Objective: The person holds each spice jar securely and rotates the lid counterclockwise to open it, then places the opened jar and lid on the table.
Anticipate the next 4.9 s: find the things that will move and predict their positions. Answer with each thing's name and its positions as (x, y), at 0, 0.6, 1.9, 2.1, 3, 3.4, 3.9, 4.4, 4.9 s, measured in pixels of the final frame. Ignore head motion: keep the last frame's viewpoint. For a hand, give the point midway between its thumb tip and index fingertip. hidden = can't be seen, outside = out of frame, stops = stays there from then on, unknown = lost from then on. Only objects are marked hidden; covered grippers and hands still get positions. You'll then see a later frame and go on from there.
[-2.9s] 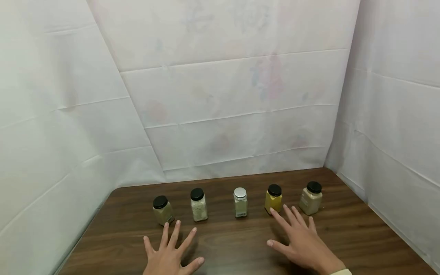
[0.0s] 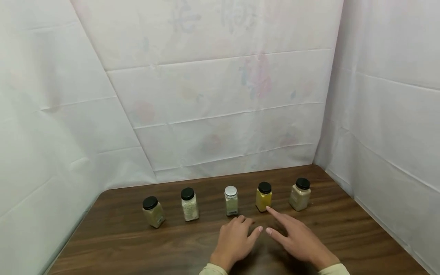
left hand: (253, 228) (258, 224) (261, 230) (261, 230) (261, 231) (261, 231) (261, 232) (268, 230) (277, 218)
right hand: (263, 220) (280, 210) (301, 205) (303, 200) stops

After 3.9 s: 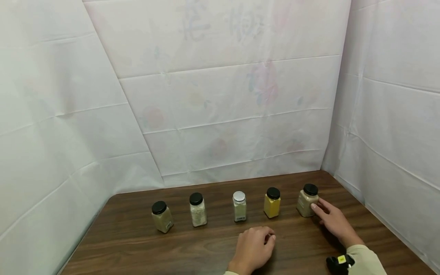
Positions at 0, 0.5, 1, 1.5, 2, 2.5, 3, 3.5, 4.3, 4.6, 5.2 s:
left hand: (270, 238) (277, 236) (286, 224) (300, 212) (298, 204) (297, 199) (298, 192) (303, 189) stops

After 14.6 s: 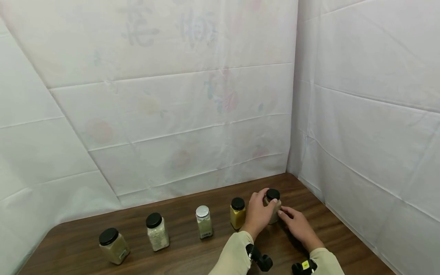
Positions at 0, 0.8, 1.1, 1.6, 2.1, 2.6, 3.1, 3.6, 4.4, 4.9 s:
black lid of the beige spice jar: (273, 194) (273, 191) (271, 192) (272, 198) (267, 208) (272, 220) (274, 227) (275, 229) (279, 241) (284, 246)
left hand: (268, 194) (268, 191) (267, 193) (268, 199) (264, 209) (269, 222) (270, 228) (272, 232) (280, 241) (284, 248)

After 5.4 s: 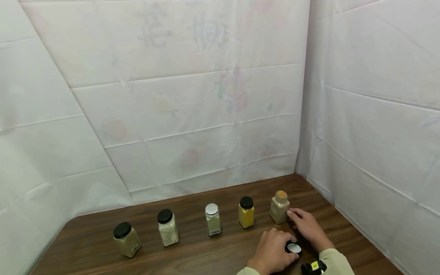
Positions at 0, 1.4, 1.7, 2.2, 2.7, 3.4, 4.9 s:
left hand: (293, 251) (269, 237) (252, 230) (239, 223) (237, 216) (236, 213) (238, 200)
right hand: (283, 211) (282, 214) (276, 216) (266, 219) (253, 220) (246, 219) (245, 214)

